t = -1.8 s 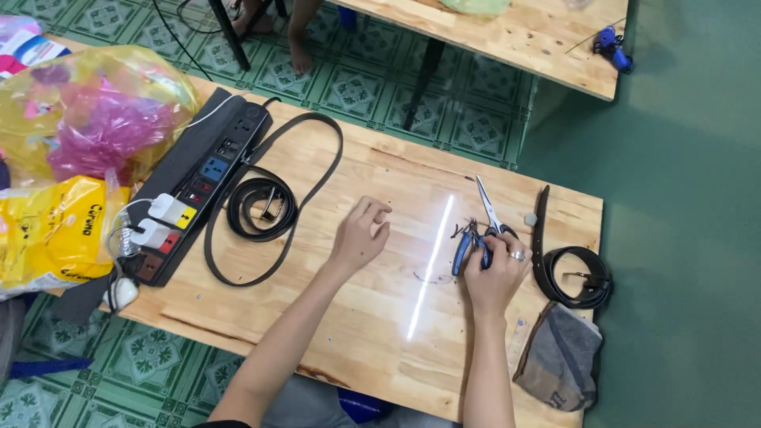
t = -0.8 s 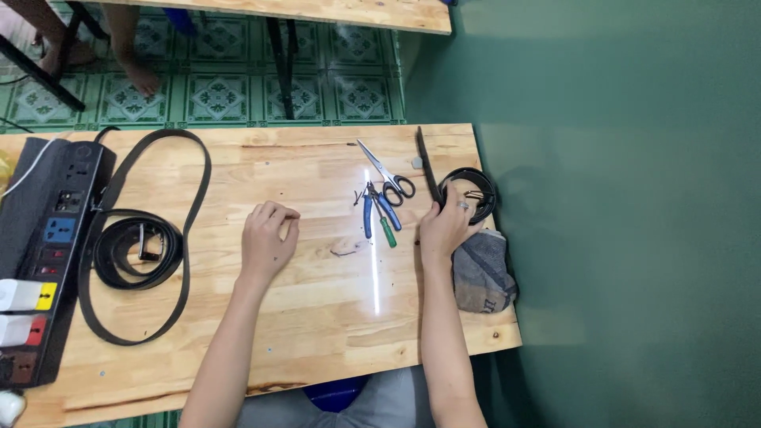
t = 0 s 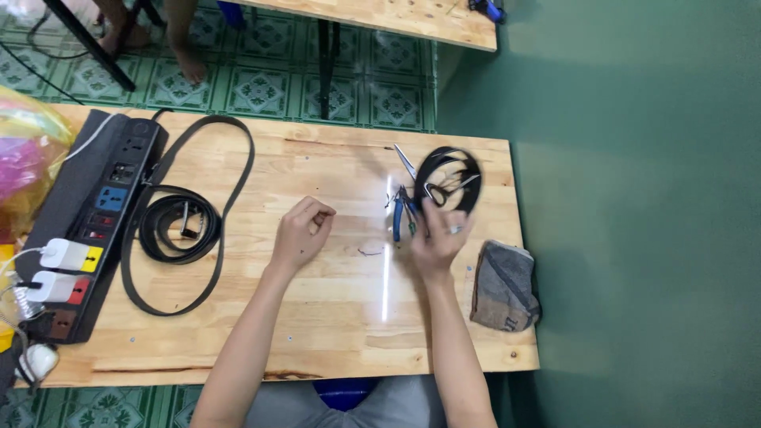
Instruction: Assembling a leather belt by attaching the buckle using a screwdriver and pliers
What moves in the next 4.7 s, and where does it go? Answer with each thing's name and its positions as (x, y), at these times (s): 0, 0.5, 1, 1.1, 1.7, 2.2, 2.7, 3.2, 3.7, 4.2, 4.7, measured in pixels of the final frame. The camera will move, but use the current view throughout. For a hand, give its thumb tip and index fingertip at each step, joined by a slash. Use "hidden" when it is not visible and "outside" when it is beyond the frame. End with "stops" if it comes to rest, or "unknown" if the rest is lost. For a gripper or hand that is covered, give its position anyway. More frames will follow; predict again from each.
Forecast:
black perforated leather belt with buckle: (448, 182) (339, 224) (332, 229) (329, 227) (338, 235) (343, 234) (315, 194) (330, 200) (324, 192) (308, 202) (317, 195)
left hand: (329, 218)/(333, 216) (319, 202)/(343, 209) (337, 211)/(339, 204) (335, 210)/(338, 203) (336, 229)/(338, 217) (327, 216)/(326, 214) (290, 190)/(270, 167) (316, 217)/(315, 210) (313, 208)/(302, 179) (322, 239)/(327, 219) (313, 205)/(282, 170)
right hand: (423, 212)/(427, 200) (342, 249)/(333, 249) (335, 254)/(338, 250) (334, 254)/(337, 251) (362, 228)/(374, 211) (388, 220)/(398, 215) (382, 222)/(402, 200) (371, 226)/(385, 219) (380, 222)/(392, 224) stops

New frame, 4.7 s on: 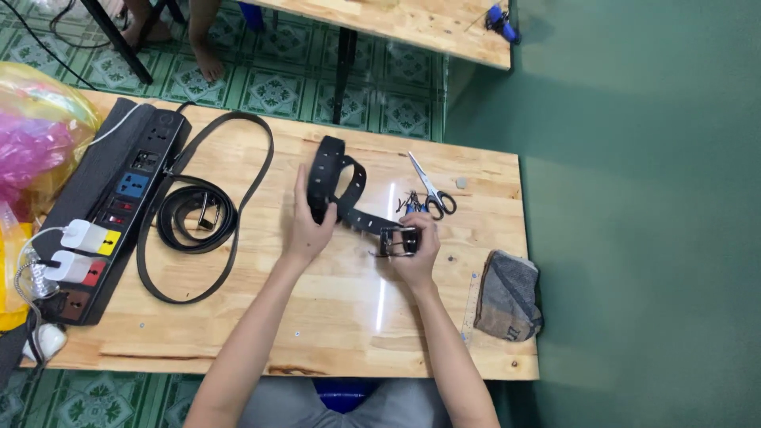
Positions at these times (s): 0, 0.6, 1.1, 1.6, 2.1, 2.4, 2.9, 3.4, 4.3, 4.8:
black perforated leather belt with buckle: (339, 193) (395, 147) (377, 181) (371, 198) (359, 181) (345, 190) (378, 161) (342, 175) (328, 193) (347, 183)
left hand: (333, 203)/(306, 167) (359, 2)/(347, 6) (354, 159)/(335, 149) (381, 188)/(377, 172) (356, 134)/(356, 144) (379, 169)/(363, 157) (395, 102)/(390, 113) (359, 117)/(331, 112) (349, 211)/(336, 195) (360, 221)/(353, 202)
right hand: (395, 225)/(405, 228) (408, 230)/(415, 235) (375, 230)/(398, 232) (367, 249)/(382, 242) (380, 259)/(385, 246) (377, 254)/(381, 243) (388, 240)/(400, 231) (378, 253)/(389, 244) (362, 244)/(381, 250) (368, 233)/(372, 217)

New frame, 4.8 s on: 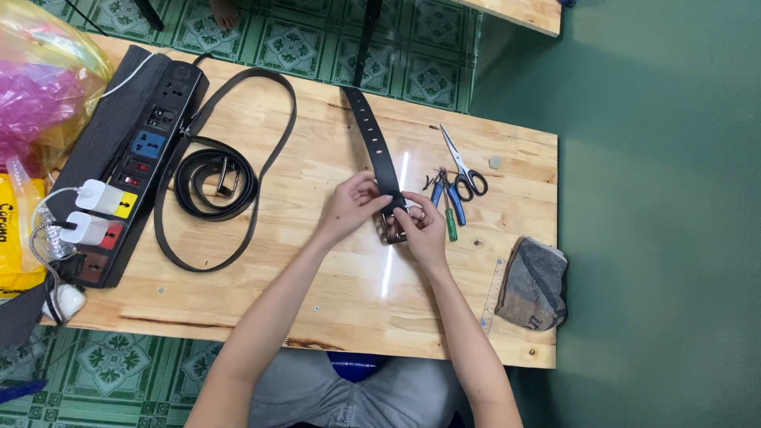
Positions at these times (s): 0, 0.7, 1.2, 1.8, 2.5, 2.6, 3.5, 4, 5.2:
black perforated leather belt with buckle: (377, 155) (379, 157) (380, 159) (357, 151) (359, 157) (360, 158) (377, 149) (386, 150) (384, 148)
small green-handled screwdriver: (449, 219) (449, 219) (449, 219) (449, 219) (445, 212) (444, 213) (413, 215) (408, 218) (409, 219)
left hand: (389, 197)/(382, 176) (390, 202)/(388, 183) (388, 200)/(386, 179) (379, 195)/(371, 180) (369, 185)/(372, 185) (366, 183)/(372, 184) (377, 184)/(380, 189) (388, 190)/(388, 195) (388, 198)/(386, 197)
right hand: (395, 211)/(401, 193) (396, 212)/(403, 205) (436, 199)/(434, 200) (445, 201)/(443, 194) (436, 204)/(440, 193) (436, 203)/(440, 193) (404, 214)/(403, 207) (404, 214)/(398, 210) (403, 216)/(397, 214)

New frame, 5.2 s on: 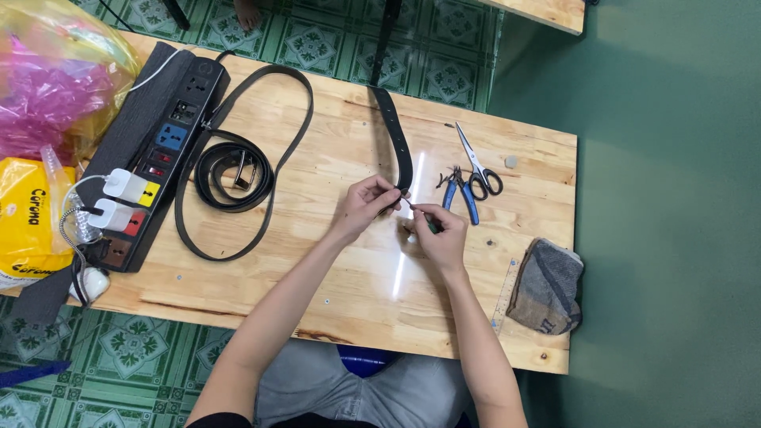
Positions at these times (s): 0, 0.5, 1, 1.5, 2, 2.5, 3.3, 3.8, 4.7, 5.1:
black perforated leather belt with buckle: (398, 143) (400, 142) (405, 141) (405, 140) (403, 140) (403, 137) (405, 139) (402, 144) (354, 274) (354, 274)
small green-handled screwdriver: (421, 215) (422, 215) (423, 215) (421, 214) (419, 213) (416, 208) (418, 210) (427, 211) (425, 233) (425, 236)
left hand: (401, 193)/(399, 192) (403, 192)/(401, 192) (406, 192)/(404, 192) (406, 191)/(405, 193) (405, 191)/(403, 195) (401, 188)/(400, 193) (403, 189)/(403, 190) (406, 200)/(395, 189) (299, 381)/(297, 371) (245, 395)/(249, 392)
right hand: (415, 211)/(409, 208) (416, 212)/(410, 210) (417, 210)/(408, 207) (417, 211)/(410, 210) (418, 211)/(413, 209) (415, 208)/(412, 201) (418, 211)/(416, 202) (429, 213)/(423, 204) (423, 247)/(424, 228) (486, 289)/(507, 318)

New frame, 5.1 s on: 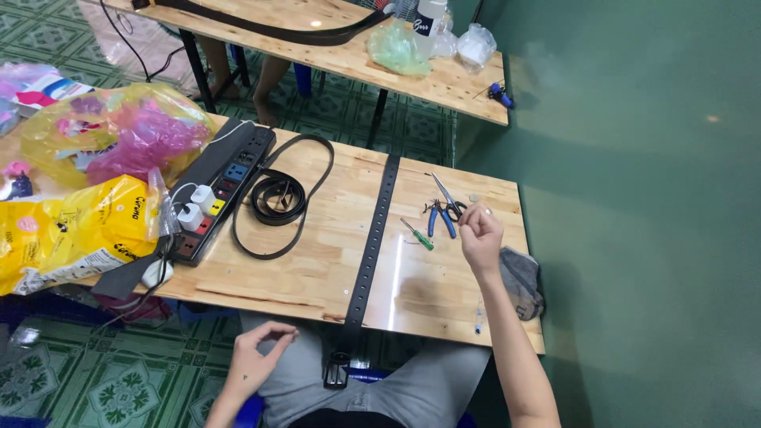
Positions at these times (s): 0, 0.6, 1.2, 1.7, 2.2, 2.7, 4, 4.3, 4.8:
left hand: (294, 336)/(296, 334) (300, 336)/(303, 335) (297, 323)/(299, 329) (245, 328)/(248, 323) (241, 348)/(240, 331) (323, 308)/(341, 300) outside outside outside/(313, 417)
right hand: (464, 224)/(478, 233) (428, 274)/(439, 281) (428, 273)/(438, 279) (458, 199)/(472, 175) (481, 194)/(499, 157) (410, 309)/(401, 297) (453, 317)/(445, 315) (556, 197)/(573, 165) (545, 154)/(570, 104)

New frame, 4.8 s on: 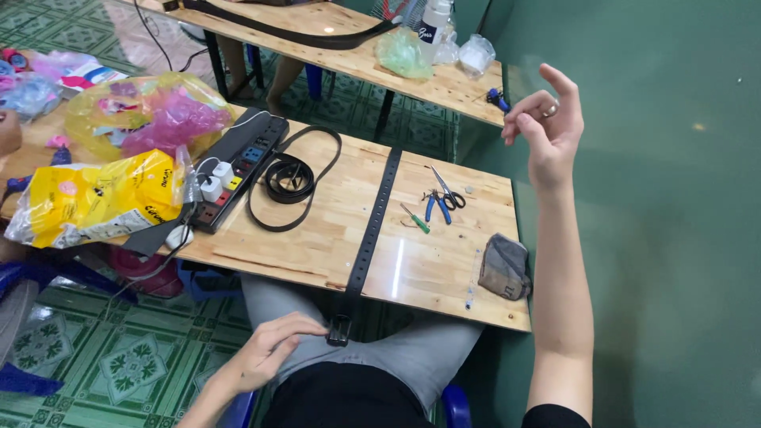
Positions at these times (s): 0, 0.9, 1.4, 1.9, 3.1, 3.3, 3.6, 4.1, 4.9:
black perforated leather belt with buckle: (370, 238) (371, 237) (378, 203) (388, 186) (407, 176) (410, 177) (396, 164) (396, 168) (390, 217)
small green-handled screwdriver: (416, 219) (416, 219) (412, 204) (411, 196) (419, 200) (420, 198) (411, 197) (409, 204) (407, 203)
left hand: (300, 341)/(324, 337) (367, 272)/(358, 251) (373, 263)/(364, 253) (390, 188)/(393, 186) (403, 199)/(402, 193) (399, 200)/(399, 190) (392, 182)/(392, 177) (393, 198)/(387, 186) (362, 316)/(387, 303)
right hand: (521, 114)/(539, 71) (431, 211)/(433, 195) (409, 204)/(408, 201) (409, 194)/(404, 184) (412, 193)/(410, 190) (414, 189)/(412, 188) (414, 193)/(402, 190) (405, 198)/(408, 190) (404, 196)/(404, 193)

